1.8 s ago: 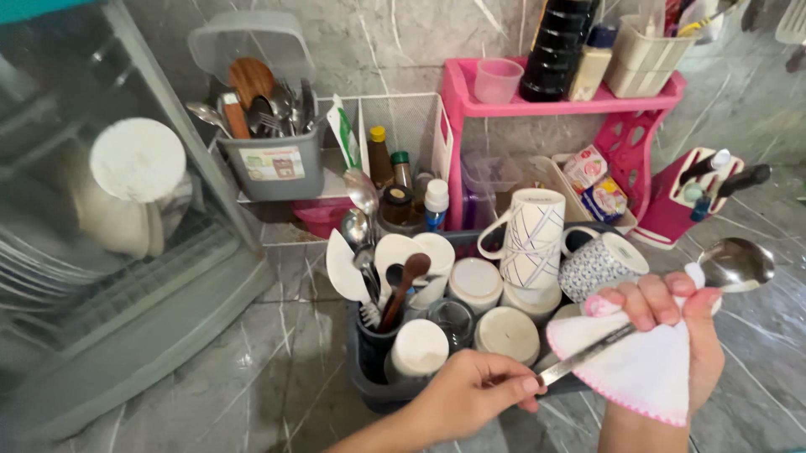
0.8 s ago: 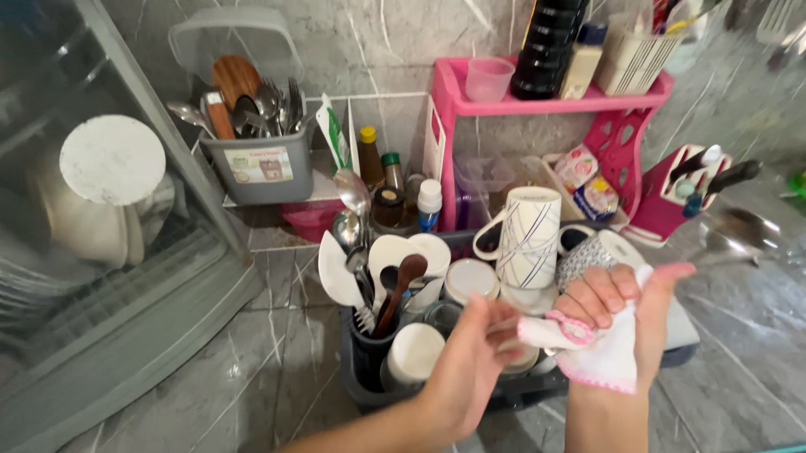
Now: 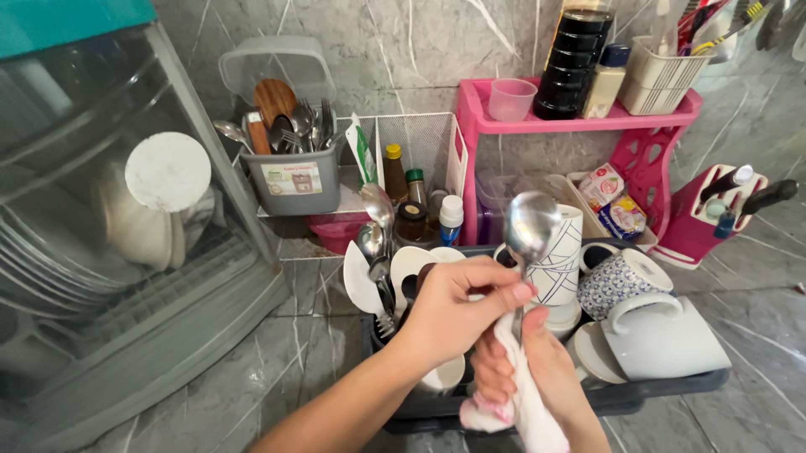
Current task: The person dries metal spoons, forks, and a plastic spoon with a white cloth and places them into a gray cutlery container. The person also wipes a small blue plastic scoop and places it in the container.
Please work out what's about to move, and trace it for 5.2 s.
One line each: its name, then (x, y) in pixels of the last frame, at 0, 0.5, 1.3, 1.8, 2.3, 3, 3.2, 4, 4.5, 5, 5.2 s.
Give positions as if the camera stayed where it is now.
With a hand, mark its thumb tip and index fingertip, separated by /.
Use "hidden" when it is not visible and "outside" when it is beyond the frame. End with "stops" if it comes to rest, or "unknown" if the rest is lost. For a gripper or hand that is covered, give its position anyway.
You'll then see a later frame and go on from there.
white cloth with pink trim: (519, 396) (549, 418) (523, 437) (480, 413) (474, 395) (497, 253) (495, 257) (503, 277) (503, 266) (452, 273) (444, 235)
long metal spoon: (525, 264) (547, 292) (501, 297) (425, 281) (453, 276) (462, 283) (442, 291) (441, 266) (452, 274) (340, 192) (233, 99)
left hand: (525, 291)/(527, 287) (544, 319)/(549, 329) (509, 325)/(510, 341) (435, 296)/(440, 311) (453, 299)/(459, 306) (446, 302)/(447, 291) (435, 302)/(441, 290) (426, 287)/(427, 284) (442, 289)/(439, 284) (333, 205)/(326, 197) (246, 112)/(245, 110)
right hand: (543, 310)/(500, 361) (593, 326)/(535, 384) (557, 339)/(506, 418) (501, 314)/(457, 401) (510, 321)/(450, 370) (504, 286)/(488, 261) (477, 298)/(462, 274) (489, 320)/(472, 299) (487, 289)/(471, 267) (478, 243)/(465, 224) (460, 194)/(449, 171)

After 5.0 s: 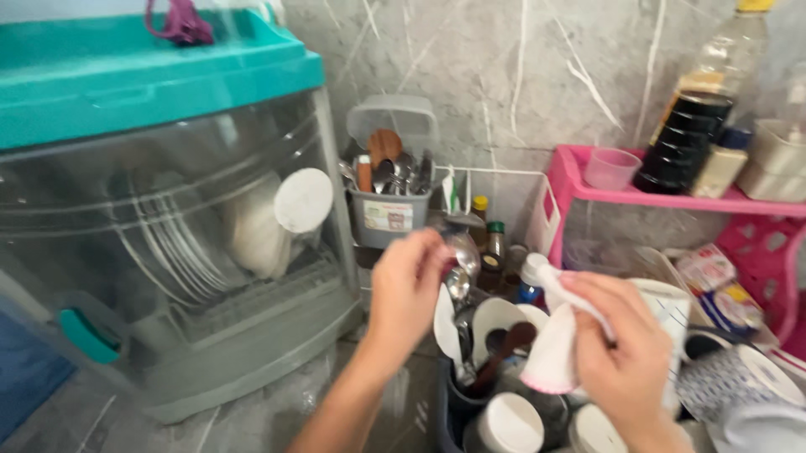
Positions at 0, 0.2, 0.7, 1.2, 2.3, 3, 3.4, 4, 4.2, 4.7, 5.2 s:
white cloth with pink trim: (554, 333) (549, 294) (542, 246) (552, 250) (592, 275) (608, 310) (609, 367) (606, 400) (583, 413) (688, 406) (660, 343)
long metal spoon: (451, 239) (373, 152) (380, 136) (377, 147) (394, 149) hidden hidden hidden hidden hidden hidden
metal tablespoon: hidden hidden hidden hidden hidden hidden hidden (540, 292) (609, 282) (649, 308) (658, 327)
left hand: (444, 250)/(437, 242) (381, 163)/(379, 161) (384, 147)/(379, 149) (376, 160)/(373, 160) (392, 151)/(397, 146) (465, 192)/(458, 176) (492, 336)/(491, 318) (538, 274)/(534, 265) (596, 280)/(592, 268) (620, 350)/(625, 346) (625, 379)/(623, 372)
right hand: (584, 307)/(574, 286) (569, 257)/(562, 234) (561, 215)/(556, 194) (573, 221)/(567, 200) (611, 241)/(604, 220) (640, 280)/(640, 258) (631, 327)/(630, 306) (616, 356)/(604, 329) (585, 366)/(576, 337) (694, 389)/(699, 358) (659, 378)/(647, 345)

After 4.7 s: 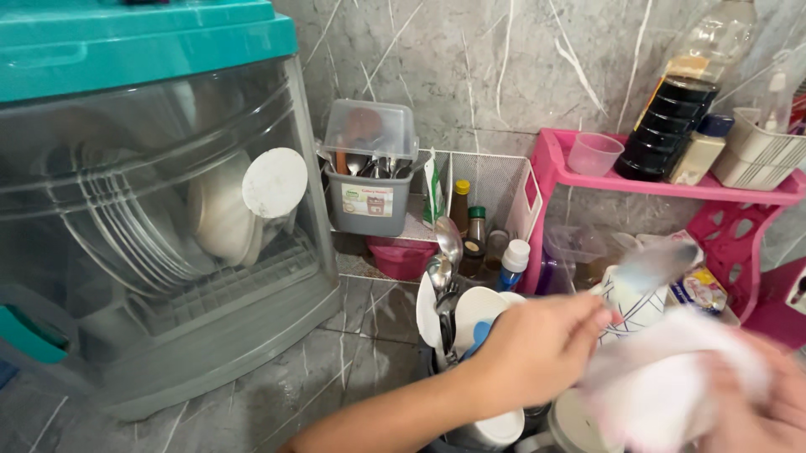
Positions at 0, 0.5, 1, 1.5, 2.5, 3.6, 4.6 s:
white cloth with pink trim: (661, 377) (638, 318) (625, 338) (612, 338) (656, 334) (673, 409) (661, 371)
metal tablespoon: (630, 283) (637, 302) (634, 318) (625, 316) (623, 336) hidden (631, 354)
left hand: (601, 326)/(605, 322) (603, 354)/(601, 347) (594, 363)/(604, 347) (586, 371)/(593, 353) (591, 377)/(601, 359) (571, 334)/(579, 352) (606, 371)/(602, 364)
right hand: (667, 361)/(673, 331) (636, 352)/(626, 320) (641, 357)/(633, 326) (640, 351)/(631, 320) (672, 356)/(663, 320) (726, 380)/(731, 355) (688, 382)/(681, 347)

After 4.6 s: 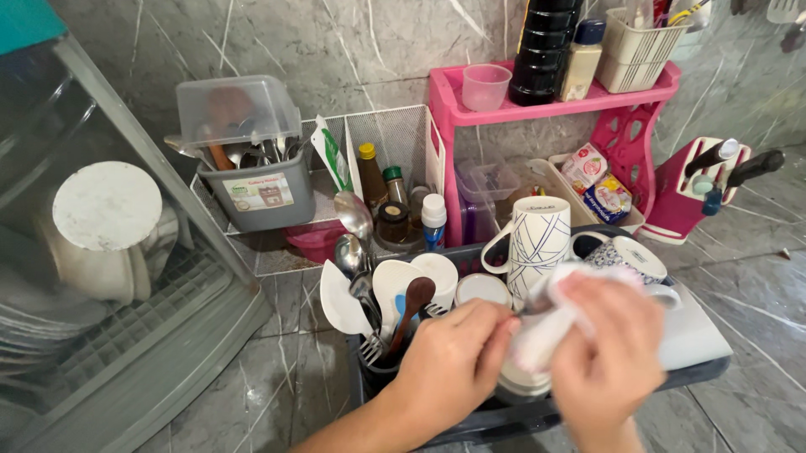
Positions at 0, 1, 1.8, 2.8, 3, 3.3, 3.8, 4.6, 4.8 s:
white cloth with pink trim: (560, 315) (564, 299) (552, 308) (535, 335) (576, 322) (548, 348) (538, 340) (564, 339) (561, 329)
metal tablespoon: (531, 305) (529, 307) (521, 304) (537, 288) (531, 309) (533, 305) (525, 295) (556, 300) (560, 285)
left hand: (511, 328)/(507, 322) (512, 330)/(503, 324) (511, 323)/(500, 318) (504, 315)/(514, 335) (509, 324)/(513, 345) (512, 329)/(505, 339) (501, 332)/(509, 323) (510, 358)/(510, 361) (504, 350)/(501, 366)
right hand: (586, 317)/(573, 288) (588, 305)/(567, 277) (573, 310)/(555, 275) (545, 348)/(529, 327) (598, 324)/(582, 292) (588, 339)/(569, 309) (560, 326)/(546, 296) (593, 301)/(596, 275) (589, 304)/(592, 276)

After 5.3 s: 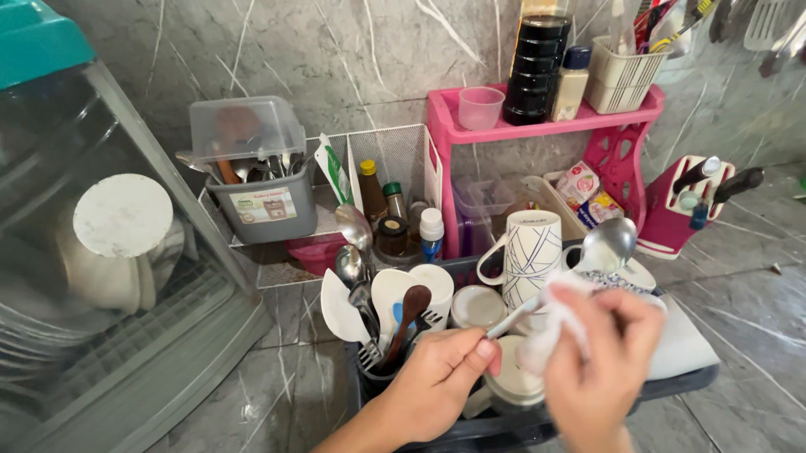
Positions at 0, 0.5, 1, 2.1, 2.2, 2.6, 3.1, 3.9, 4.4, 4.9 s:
white cloth with pink trim: (557, 321) (560, 325) (574, 347) (531, 313) (533, 300) (536, 289) (559, 245) (344, 188) (269, 185) (257, 186)
metal tablespoon: (552, 292) (554, 296) (557, 303) (529, 286) (525, 283) (518, 284) (492, 268) (272, 133) (210, 151) (209, 148)
translucent cutlery container lid: (246, 128) (246, 128) (246, 128) (246, 128) (246, 128) (246, 128) (246, 128) (246, 128) (246, 128) (240, 97)
left hand: (490, 345)/(486, 370) (497, 339)/(495, 365) (502, 345)/(497, 366) (476, 330)/(477, 344) (476, 327)/(478, 340) (474, 333)/(460, 348) (443, 312)/(431, 327) (261, 219)/(250, 203) (249, 202)/(206, 179) (198, 151)/(186, 126)
right hand: (571, 330)/(564, 296) (572, 328)/(568, 295) (599, 307)/(594, 282) (554, 303)/(552, 274) (538, 309)/(537, 282) (561, 278)/(557, 253) (589, 234)/(581, 205) (299, 123)/(300, 114) (215, 147)/(223, 141) (219, 138)/(224, 137)

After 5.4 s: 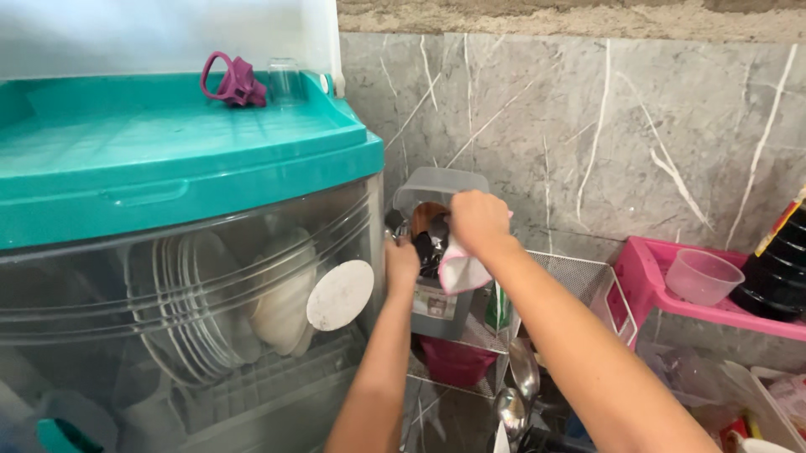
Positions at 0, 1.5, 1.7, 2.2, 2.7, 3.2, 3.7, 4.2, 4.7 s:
white cloth with pink trim: (462, 267) (473, 285) (472, 287) (466, 279) (481, 277) (478, 280) (475, 270) (471, 267) (474, 280)
metal tablespoon: (397, 226) (405, 229) (410, 231) (418, 230) (421, 234) (430, 223) (435, 222) (445, 218) (431, 237)
left hand: (403, 234)/(395, 231) (409, 238)/(390, 222) (408, 235)/(397, 228) (408, 232)/(405, 217) (436, 254)/(430, 243) (422, 223)/(421, 224) (425, 234)/(420, 233) (406, 223)/(405, 213) (412, 244)/(407, 216)
right hand: (450, 215)/(461, 210) (427, 247)/(425, 236) (429, 238)/(428, 228) (435, 235)/(426, 222) (470, 242)/(459, 221) (458, 238)/(462, 230) (449, 225)/(441, 200) (458, 202)/(460, 199) (446, 237)/(436, 224)

